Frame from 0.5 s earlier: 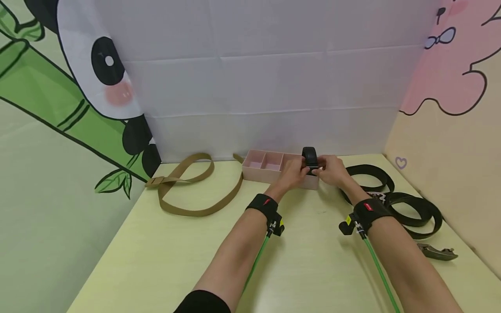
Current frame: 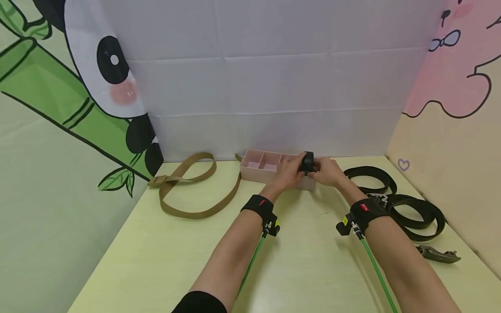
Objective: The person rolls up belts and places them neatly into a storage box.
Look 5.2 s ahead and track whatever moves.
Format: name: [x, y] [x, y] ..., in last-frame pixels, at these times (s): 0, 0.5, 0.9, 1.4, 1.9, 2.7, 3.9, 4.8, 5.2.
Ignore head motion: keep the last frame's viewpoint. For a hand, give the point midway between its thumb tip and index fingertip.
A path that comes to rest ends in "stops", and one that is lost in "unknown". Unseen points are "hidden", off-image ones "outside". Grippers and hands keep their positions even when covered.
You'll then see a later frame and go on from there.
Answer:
black belt with metal buckle: [417, 217] [417, 217] [417, 217] [409, 225] [406, 228] [316, 237] [295, 234] [287, 233] [287, 237]
left hand: [298, 163] [297, 165] [311, 174] [381, 229] [382, 249] [279, 236] [250, 218] [266, 210] [294, 222]
right hand: [300, 170] [301, 166] [328, 187] [395, 216] [399, 231] [328, 248] [303, 207] [295, 216] [298, 215]

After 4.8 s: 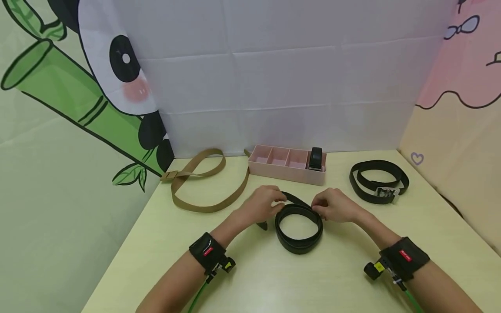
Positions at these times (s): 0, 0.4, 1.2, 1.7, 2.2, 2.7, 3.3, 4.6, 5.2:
black belt with metal buckle: [297, 225] [297, 228] [290, 226] [302, 218] [295, 222] [295, 220] [299, 217] [294, 222] [284, 227]
left hand: [276, 204] [304, 216] [274, 220] [259, 221] [256, 226] [260, 228] [258, 228] [259, 227] [266, 232]
right hand: [305, 210] [307, 209] [307, 247] [344, 218] [284, 252] [294, 251] [327, 235] [329, 226] [315, 206]

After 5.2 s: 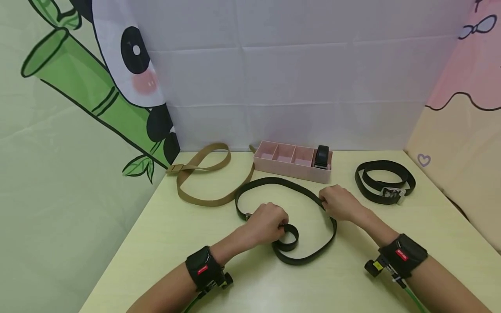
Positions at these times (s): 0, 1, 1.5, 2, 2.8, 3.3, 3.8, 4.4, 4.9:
black belt with metal buckle: [288, 223] [278, 225] [275, 224] [276, 224] [270, 226] [267, 231] [267, 230] [266, 223] [280, 229]
left hand: [270, 227] [269, 213] [276, 219] [277, 218] [278, 222] [279, 221] [265, 231] [273, 261] [311, 262]
right hand: [319, 204] [312, 230] [303, 206] [305, 231] [292, 217] [285, 222] [288, 220] [291, 208] [289, 206]

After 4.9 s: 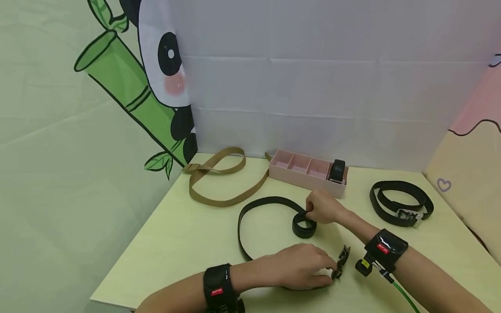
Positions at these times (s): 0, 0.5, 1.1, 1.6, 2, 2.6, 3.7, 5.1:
black belt with metal buckle: [291, 237] [296, 239] [300, 241] [300, 240] [299, 240] [290, 247] [289, 242] [293, 236]
left hand: [320, 272] [282, 203] [272, 220] [289, 210] [287, 212] [271, 216] [270, 223] [275, 224]
right hand: [301, 215] [300, 216] [300, 214] [294, 213] [294, 212] [330, 261] [319, 229] [317, 239]

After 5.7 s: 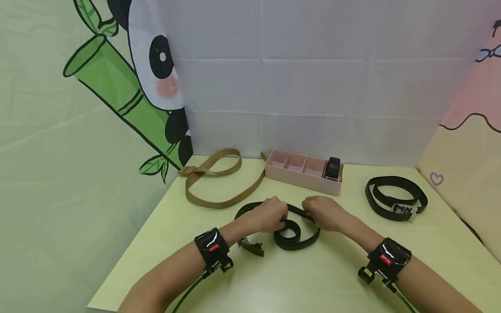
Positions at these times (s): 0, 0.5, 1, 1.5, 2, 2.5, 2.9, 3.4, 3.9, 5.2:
left hand: [274, 225] [274, 224] [275, 226] [276, 224] [279, 221] [270, 212] [267, 214] [280, 209] [275, 211] [266, 222]
right hand: [301, 214] [298, 215] [308, 235] [290, 216] [289, 222] [292, 218] [289, 208] [288, 208] [286, 232] [300, 205]

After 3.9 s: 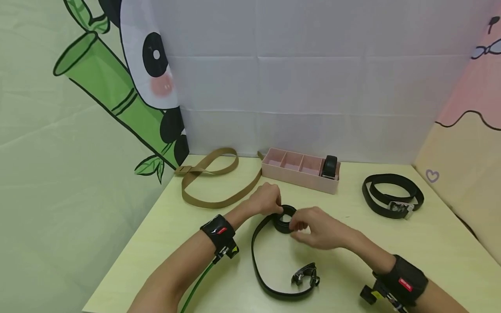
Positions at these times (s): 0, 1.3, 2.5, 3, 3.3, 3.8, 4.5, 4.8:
black belt with metal buckle: [283, 228] [284, 231] [288, 234] stops
left hand: [272, 210] [263, 222] [270, 227] [272, 227] [271, 227] [272, 228] [271, 212] [268, 214]
right hand: [284, 232] [297, 204] [294, 210] [303, 230] [305, 238] [294, 223] [288, 227] [289, 224]

